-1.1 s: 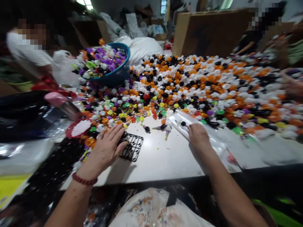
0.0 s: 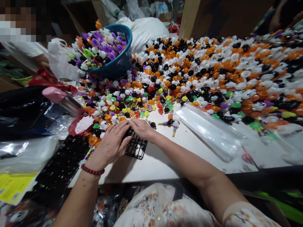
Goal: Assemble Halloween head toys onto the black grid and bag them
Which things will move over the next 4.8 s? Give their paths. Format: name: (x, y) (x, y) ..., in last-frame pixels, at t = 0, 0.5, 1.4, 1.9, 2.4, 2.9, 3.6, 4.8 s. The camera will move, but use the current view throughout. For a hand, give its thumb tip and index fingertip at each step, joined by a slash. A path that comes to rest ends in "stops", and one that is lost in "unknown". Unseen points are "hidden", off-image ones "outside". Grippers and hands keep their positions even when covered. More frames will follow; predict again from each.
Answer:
white ghost stick toy: (175, 127) (175, 127) (153, 128) (141, 120) (135, 121) (133, 126) hidden (129, 126)
left hand: (130, 138)/(133, 125) (130, 137)/(132, 126) (131, 138)/(132, 127) (131, 138)/(132, 127) (131, 138)/(132, 125) (133, 136)/(133, 122) (132, 131)/(136, 123) (167, 125)/(167, 120)
right hand: (129, 121)/(130, 128) (154, 128)/(158, 125) (158, 132)/(157, 131) (138, 130)/(140, 129) (135, 130)/(134, 127) (137, 133)/(134, 131) (138, 133)/(134, 132) (178, 148)/(173, 146)

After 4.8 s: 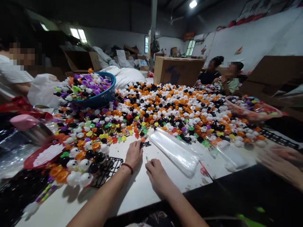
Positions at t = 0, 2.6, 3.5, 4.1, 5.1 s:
black round-head stick toy: hidden hidden (157, 174) (145, 185) (146, 151)
black cat stick toy: (147, 144) hidden (137, 176) (139, 181) hidden
left hand: (141, 149)/(142, 144) (131, 145)/(126, 139) (136, 166)/(138, 170) (136, 169)/(138, 179) (136, 139)/(136, 133)

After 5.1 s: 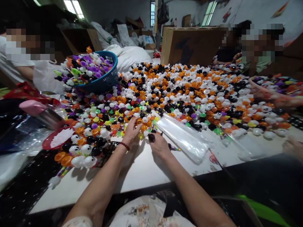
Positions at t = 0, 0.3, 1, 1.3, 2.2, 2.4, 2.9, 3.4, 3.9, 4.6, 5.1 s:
black round-head stick toy: (151, 137) (168, 136) (164, 147) (163, 151) (166, 146) (159, 148) (165, 139) stops
orange toy with yellow collar: (140, 126) (141, 138) (145, 151) (145, 155) (148, 145) stops
orange toy with black collar: hidden hidden hidden hidden hidden hidden (144, 141) (149, 148) (149, 157) (149, 156) (152, 150)
left hand: (142, 125)/(141, 119) (140, 140)/(144, 134) (144, 143)/(144, 150) (143, 145)/(142, 154) (142, 132)/(144, 129) (145, 130)/(148, 126) (146, 141)/(146, 140) (149, 147)/(148, 149) (150, 148)/(148, 157) (148, 145)/(146, 154) (134, 133)/(138, 129)
right hand: (151, 139)/(148, 136) (157, 136)/(156, 135) (152, 153)/(153, 151) (150, 154)/(152, 154) (163, 146)/(160, 143) (154, 149)/(155, 146) (157, 146)/(155, 139) (156, 154)/(156, 151) (152, 156)/(152, 158) (152, 155)/(153, 156) (143, 138)/(140, 136)

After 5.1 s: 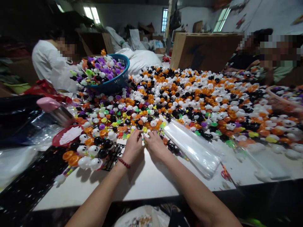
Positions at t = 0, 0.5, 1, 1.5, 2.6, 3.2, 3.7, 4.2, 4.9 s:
orange toy with black collar: (158, 156) (161, 151) (164, 146) stops
white toy with yellow collar: hidden hidden (152, 124) (145, 159) (149, 176) (150, 166) (145, 159) (142, 155) (142, 155)
left hand: (141, 137)/(145, 133) (154, 125)/(157, 121) (156, 122)/(155, 119) (148, 156)/(149, 160) (150, 167)/(148, 176) (151, 161)/(147, 170) (143, 157)/(142, 165) (142, 150)/(141, 150) (161, 128)/(162, 125)
right hand: (149, 143)/(146, 140) (156, 147)/(154, 143) (171, 160)/(168, 148) (164, 168)/(159, 161) (154, 180)/(149, 180) (158, 173)/(157, 178) (155, 166)/(153, 170) (166, 132)/(163, 133) (175, 156)/(176, 156)

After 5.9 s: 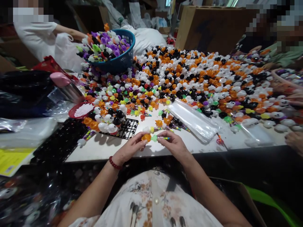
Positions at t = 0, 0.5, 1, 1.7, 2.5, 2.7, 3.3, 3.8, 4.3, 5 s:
orange round-head stick toy: hidden hidden hidden hidden hidden hidden (160, 116) (153, 129) (148, 128) (153, 131)
left hand: (148, 140)/(150, 136) (145, 135)/(145, 140) (146, 134)/(148, 141) (143, 132)/(145, 135) (142, 130)/(144, 132) (141, 129)/(144, 133) (141, 129)/(143, 131) (142, 132)/(142, 123) (141, 133)/(143, 129) (142, 131)/(143, 130)
right hand: (157, 138)/(157, 138) (157, 139)/(158, 140) (154, 141)/(156, 140) (152, 132)/(149, 132) (156, 104)/(154, 103) (150, 111)/(148, 107) (153, 121)/(153, 117) (148, 132)/(150, 132) (143, 128)/(144, 129) unknown

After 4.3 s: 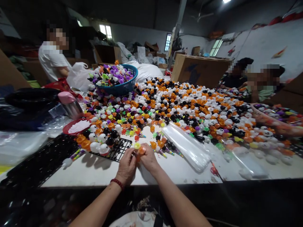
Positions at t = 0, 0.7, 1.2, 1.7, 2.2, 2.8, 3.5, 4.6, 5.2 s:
orange round-head stick toy: (142, 151) (146, 155) (149, 158) (154, 165) (156, 173) (154, 167) (141, 133) (178, 150) (176, 153)
orange toy with yellow collar: hidden hidden (139, 153) (139, 158) (140, 161) (140, 157) hidden hidden hidden
left hand: (134, 155)/(137, 151) (135, 153)/(136, 152) (136, 155)/(138, 150) (135, 154)/(139, 157) (140, 156)/(138, 163) (143, 155)/(143, 164) (145, 124)/(139, 125) (149, 134)/(149, 132) (147, 131)/(150, 129)

